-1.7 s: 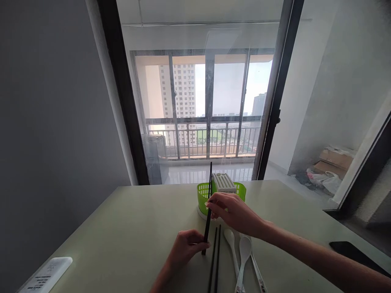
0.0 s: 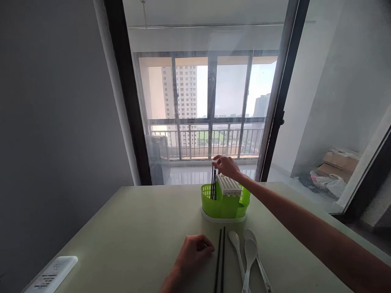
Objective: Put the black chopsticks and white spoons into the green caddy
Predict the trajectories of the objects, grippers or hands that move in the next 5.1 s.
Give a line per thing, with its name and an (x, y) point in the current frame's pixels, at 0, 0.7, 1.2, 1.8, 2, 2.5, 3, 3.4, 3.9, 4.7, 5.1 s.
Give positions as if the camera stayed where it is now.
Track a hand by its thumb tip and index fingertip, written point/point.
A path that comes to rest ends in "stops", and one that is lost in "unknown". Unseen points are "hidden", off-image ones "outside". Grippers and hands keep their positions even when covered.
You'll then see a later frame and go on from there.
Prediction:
pair of black chopsticks: (220, 260) (220, 262) (197, 239) (191, 231) (192, 231) (201, 229) (202, 242) (192, 218) (210, 232) (221, 232) (220, 232)
left hand: (213, 250)/(214, 251) (223, 272)/(218, 260) (200, 240)/(203, 237) (189, 231)/(192, 233) (189, 231)/(193, 234) (200, 227)/(203, 232) (202, 245)/(202, 248) (195, 220)/(196, 223) unknown
right hand: (212, 163)/(212, 162) (231, 248)/(231, 258) (282, 246)/(277, 251) (280, 258)/(276, 268) (280, 258)/(275, 267) (277, 260)/(275, 268) (277, 261)/(275, 268) (254, 234)/(250, 240) (211, 239)/(205, 226) (221, 207)/(222, 217) (220, 203)/(227, 214)

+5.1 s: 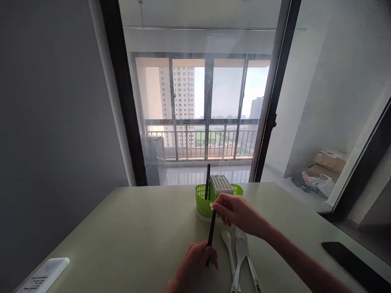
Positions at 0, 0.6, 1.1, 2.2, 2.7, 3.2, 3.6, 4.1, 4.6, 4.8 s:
pair of black chopsticks: (211, 231) (212, 234) (218, 207) (205, 184) (205, 182) hidden hidden hidden hidden hidden
left hand: (213, 244)/(219, 264) (213, 250)/(220, 264) (204, 237)/(210, 235) (207, 243)/(212, 246) (212, 253)/(214, 248) (212, 251)/(215, 247) (212, 251)/(217, 247) (212, 254)/(218, 249) stops
right hand: (211, 204)/(218, 214) (210, 213)/(218, 222) (229, 178)/(233, 185) (204, 168)/(205, 164) (238, 225)/(235, 226) (269, 266)/(264, 270) (267, 266)/(261, 270) (265, 266)/(260, 269) (242, 219)/(239, 212) (232, 212)/(230, 203)

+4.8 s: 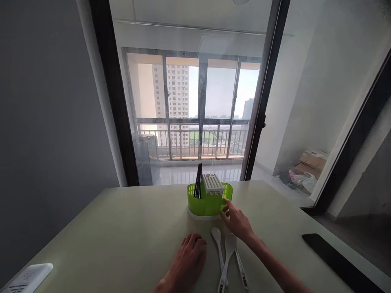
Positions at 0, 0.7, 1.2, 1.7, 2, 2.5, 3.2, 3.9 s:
white spoon: (238, 260) (238, 260) (238, 260) (238, 260) (238, 260) (241, 255) (216, 192) (202, 192)
green utensil caddy: (210, 201) (211, 200) (220, 197) (217, 198) (213, 200) stops
right hand: (222, 211)/(221, 202) (222, 208)/(222, 208) (229, 206)/(230, 205) (226, 208)/(226, 206) (225, 212)/(225, 206) (234, 224)/(237, 231) (225, 179)/(222, 175) (207, 190)/(204, 192)

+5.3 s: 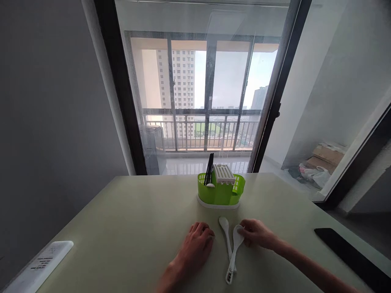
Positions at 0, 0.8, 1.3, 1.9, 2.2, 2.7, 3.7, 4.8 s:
white spoon: (235, 250) (210, 166) (203, 178) (203, 181) stops
white spoon: (228, 238) (228, 238) (228, 238) (228, 238) (228, 238) (220, 231) (189, 170) (198, 177)
left hand: (210, 240)/(216, 238) (210, 242)/(215, 240) (209, 243)/(216, 241) (209, 243)/(215, 240) (210, 244)/(215, 240) (207, 241)/(212, 227) (176, 172)/(182, 169) (191, 177)/(196, 176)
right hand: (235, 229)/(241, 235) (216, 160)/(218, 160) (206, 177)/(204, 179) (208, 194)/(200, 189) (228, 216)/(226, 219) (226, 238)/(231, 250) (250, 225)/(253, 236) (252, 223)/(253, 233)

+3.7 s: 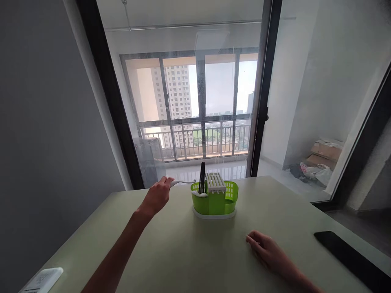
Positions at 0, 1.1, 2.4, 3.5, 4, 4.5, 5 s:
white spoon: (181, 182) (192, 188) (191, 188) hidden hidden hidden hidden
green utensil caddy: (214, 200) (214, 200) (215, 199) (256, 189) (260, 189) stops
left hand: (168, 186)/(174, 182) (185, 189)/(190, 187) (165, 221)/(166, 222) (166, 224)/(169, 224) (166, 225)/(169, 225) (173, 233)/(175, 234) (175, 236)/(178, 236)
right hand: (246, 236)/(252, 249) (248, 234)/(251, 246) (226, 209)/(227, 208) (267, 198)/(269, 196) (259, 211)/(263, 201) (233, 222)/(230, 223) (233, 223)/(231, 225)

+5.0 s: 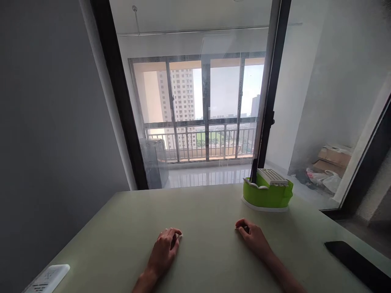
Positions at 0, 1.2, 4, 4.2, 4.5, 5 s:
green utensil caddy: (267, 193) (267, 193) (227, 205) (221, 209) stops
right hand: (238, 227)/(236, 228) (239, 227)/(236, 229) (246, 230)/(237, 210) (239, 237)/(232, 213) (239, 240)/(237, 215) (246, 240)/(241, 236)

